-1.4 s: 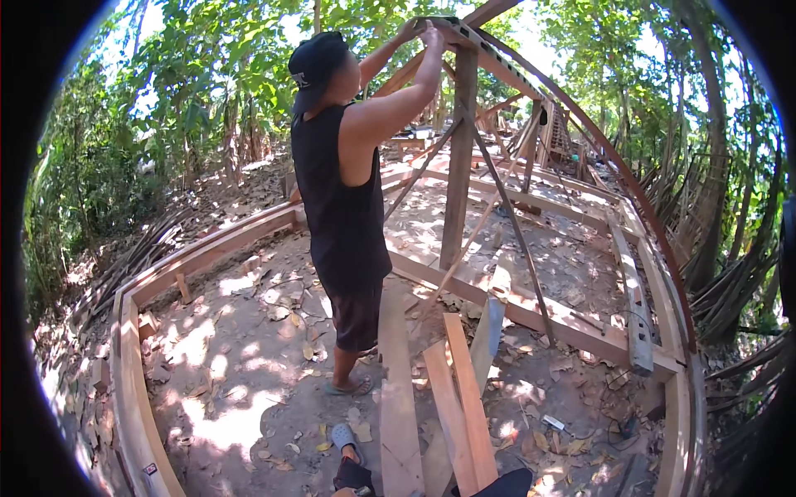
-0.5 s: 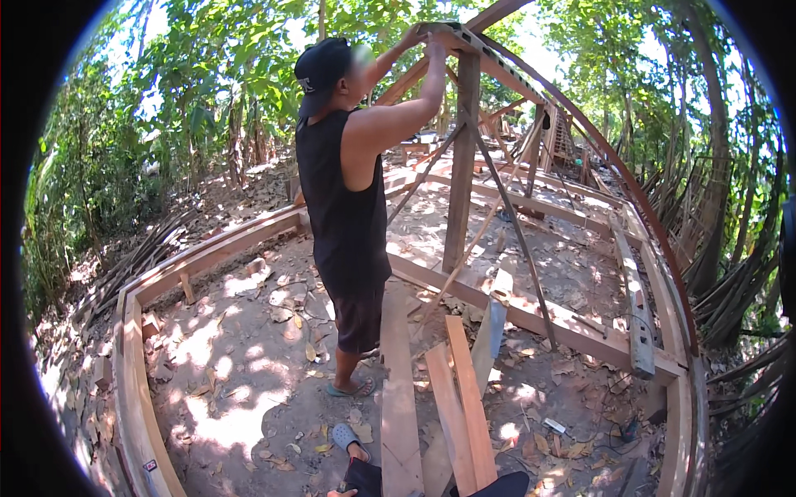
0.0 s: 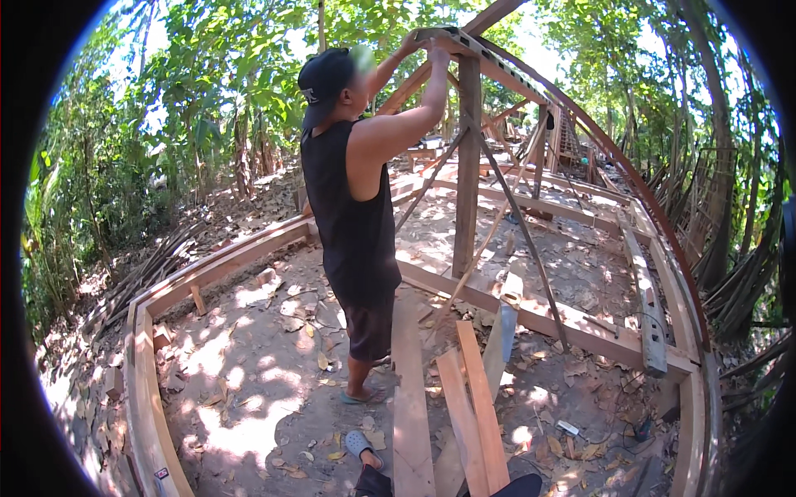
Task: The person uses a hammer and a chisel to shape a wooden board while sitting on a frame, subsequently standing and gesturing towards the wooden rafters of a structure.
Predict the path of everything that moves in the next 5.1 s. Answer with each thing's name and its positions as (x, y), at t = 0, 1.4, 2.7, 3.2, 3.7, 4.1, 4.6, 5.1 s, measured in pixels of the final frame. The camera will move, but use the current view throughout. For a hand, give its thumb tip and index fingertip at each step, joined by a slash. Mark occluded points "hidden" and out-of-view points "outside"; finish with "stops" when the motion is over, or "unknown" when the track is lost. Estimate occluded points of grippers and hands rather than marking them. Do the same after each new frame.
chisel with yellowish handle: hidden (350, 496) (351, 496) (350, 495) outside outside (337, 458) (372, 436)
left hand: outside (362, 496)/outside outside (361, 495)/(348, 496) outside (361, 496)/outside (349, 449)/(342, 451) (384, 418)/(379, 429)

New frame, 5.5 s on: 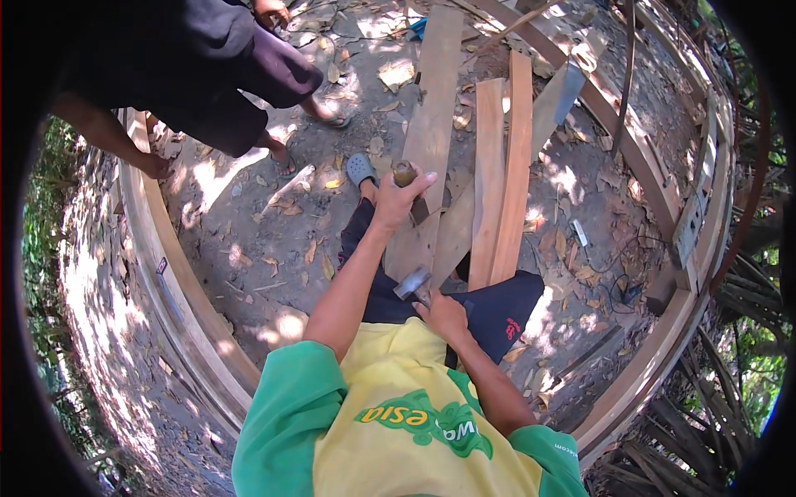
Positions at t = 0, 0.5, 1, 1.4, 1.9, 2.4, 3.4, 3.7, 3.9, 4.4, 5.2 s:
small sledge hammer with wooden handle: (419, 292) (419, 290) (442, 291) (534, 271) (463, 232) hidden (428, 294) (430, 293) (431, 288) (614, 24) (479, 164)
chisel with yellowish handle: (409, 189) (411, 191) (433, 201) (431, 202) (439, 205) (447, 208) (405, 168) (406, 168) (409, 168) (412, 166) (372, 187)
left hand: (431, 174)/(420, 177) (433, 182)/(424, 185) (463, 204)/(447, 204) (463, 204)/(445, 205) (456, 211)/(453, 196) (472, 220)/(456, 212) (427, 149)/(418, 163) (429, 151)/(419, 163) (433, 155)/(421, 166) (435, 160)/(423, 165) (381, 160)/(375, 167)
right hand: (415, 303)/(434, 298) (416, 301)/(432, 297) (434, 306)/(449, 300) (504, 283)/(513, 271) (470, 246)/(484, 225) unknown

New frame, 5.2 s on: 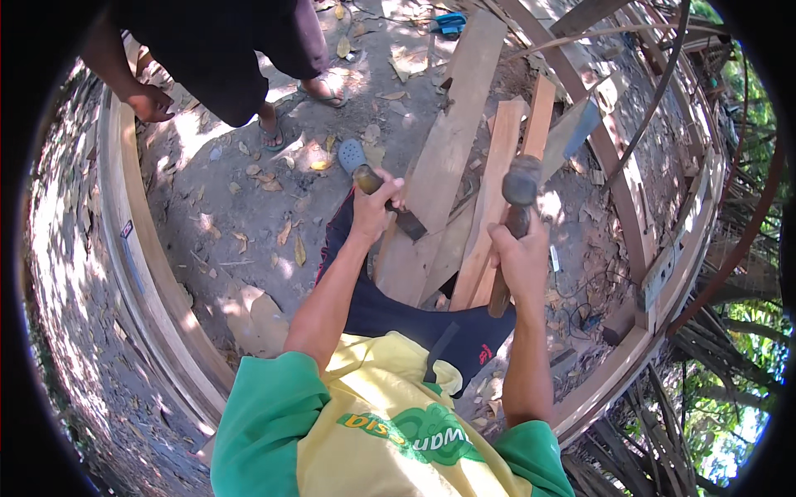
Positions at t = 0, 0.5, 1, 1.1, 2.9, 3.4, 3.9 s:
small sledge hammer with wooden handle: (517, 217) (635, 251) (485, 188) (502, 208) (453, 174) (557, 264) (750, 155)
chisel with yellowish handle: (388, 201) (446, 181) (444, 187) (432, 202) (421, 198) (430, 179) (452, 172)
left hand: (405, 174)/(395, 179) (477, 180)/(462, 182) (474, 183)/(459, 180) (457, 177)/(446, 173) (455, 182)/(445, 180) (457, 170)/(443, 173) (482, 176)/(467, 176)
right hand: (493, 221)/(498, 216) (605, 243)/(615, 241) (509, 184)/(519, 172) (489, 209)/(497, 198) (452, 193)/(464, 180) (527, 257)/(541, 250) unknown

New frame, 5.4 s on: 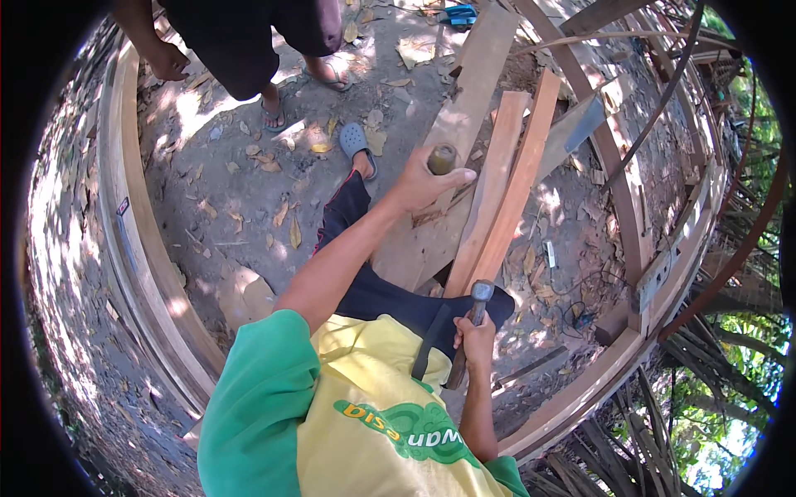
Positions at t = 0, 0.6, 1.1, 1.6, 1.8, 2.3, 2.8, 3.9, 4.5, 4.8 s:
small sledge hammer with wooden handle: (476, 313) (472, 311) (542, 322) (746, 402) (489, 263) (451, 339) (472, 333) (748, 416) (452, 319) (415, 306)
chisel with yellowish handle: (437, 173) (448, 202) (457, 218) (462, 229) (448, 231) (410, 216) (450, 213) (470, 219) (453, 145) (382, 252)
left hand: (470, 171)/(455, 171) (478, 204)/(461, 197) (483, 239)/(467, 217) (488, 251)/(472, 233) (475, 237)/(470, 220) (447, 221)/(432, 217) (477, 228)/(462, 219) (493, 241)/(482, 221) (473, 163)/(471, 136) (419, 272)/(425, 238)
right hand: (458, 316)/(466, 317) (455, 314)/(461, 316) (523, 311)/(531, 312) (720, 357)/(729, 356) (488, 275)/(494, 265) (438, 339)/(445, 341) (455, 332)/(462, 336) unknown

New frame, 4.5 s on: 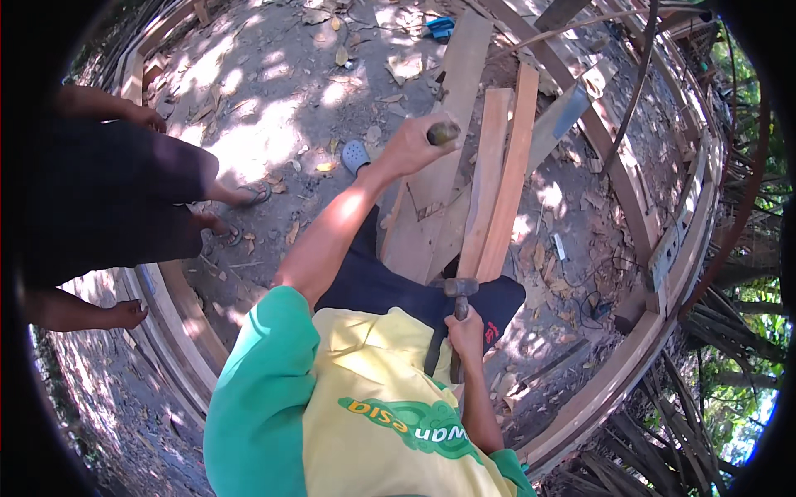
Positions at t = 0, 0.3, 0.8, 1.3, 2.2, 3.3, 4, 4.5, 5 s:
small sledge hammer with wooden handle: (461, 307) (424, 298) (425, 300) (428, 295) (513, 207) (430, 298) (497, 272) (509, 200) (499, 305)
chisel with yellowish handle: (437, 137) (387, 249) (456, 213) (464, 178) (468, 189) (465, 227) (462, 191) (454, 187) (458, 238)
left hand: (456, 149)/(452, 127) (423, 263)/(426, 232) (484, 220)/(466, 206) (504, 181)/(484, 180) (498, 196)/(489, 185) (497, 231)/(495, 220) (494, 195)/(488, 184) (488, 196)/(483, 184) (492, 245)/(485, 235)
right hand: (451, 315)/(456, 318) (421, 310)/(427, 307) (421, 312)/(429, 306) (424, 307)/(431, 303) (522, 210)/(524, 213) (420, 306)/(424, 304) (480, 274)/(486, 273) (493, 208)/(498, 206) (485, 313)/(491, 313)

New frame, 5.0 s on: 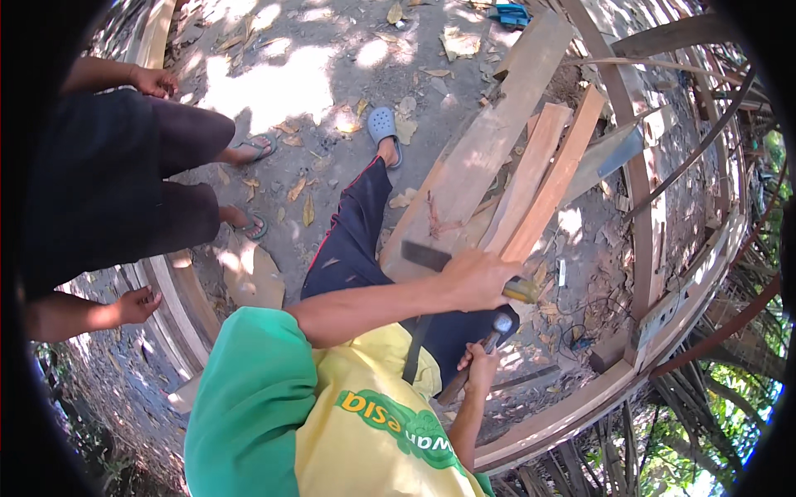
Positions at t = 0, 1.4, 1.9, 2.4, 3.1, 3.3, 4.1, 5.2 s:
small sledge hammer with wooden handle: (490, 342) (516, 345) (503, 290) (493, 327) (480, 368) (482, 364) (479, 301) (495, 355)
chisel with yellowish handle: (473, 273) (465, 247) (460, 243) (461, 253) (458, 278) (465, 252) (460, 239) (459, 236)
left hand: (505, 292)/(501, 279) (489, 273)/(486, 256) (481, 274)/(483, 255) (471, 272)/(468, 255) (476, 307)/(480, 296) (490, 278)/(489, 261) (476, 258)/(476, 242) (486, 259)/(478, 243)
right hand: (475, 345)/(479, 347) (501, 332)/(510, 335) (487, 298)/(497, 295) unknown

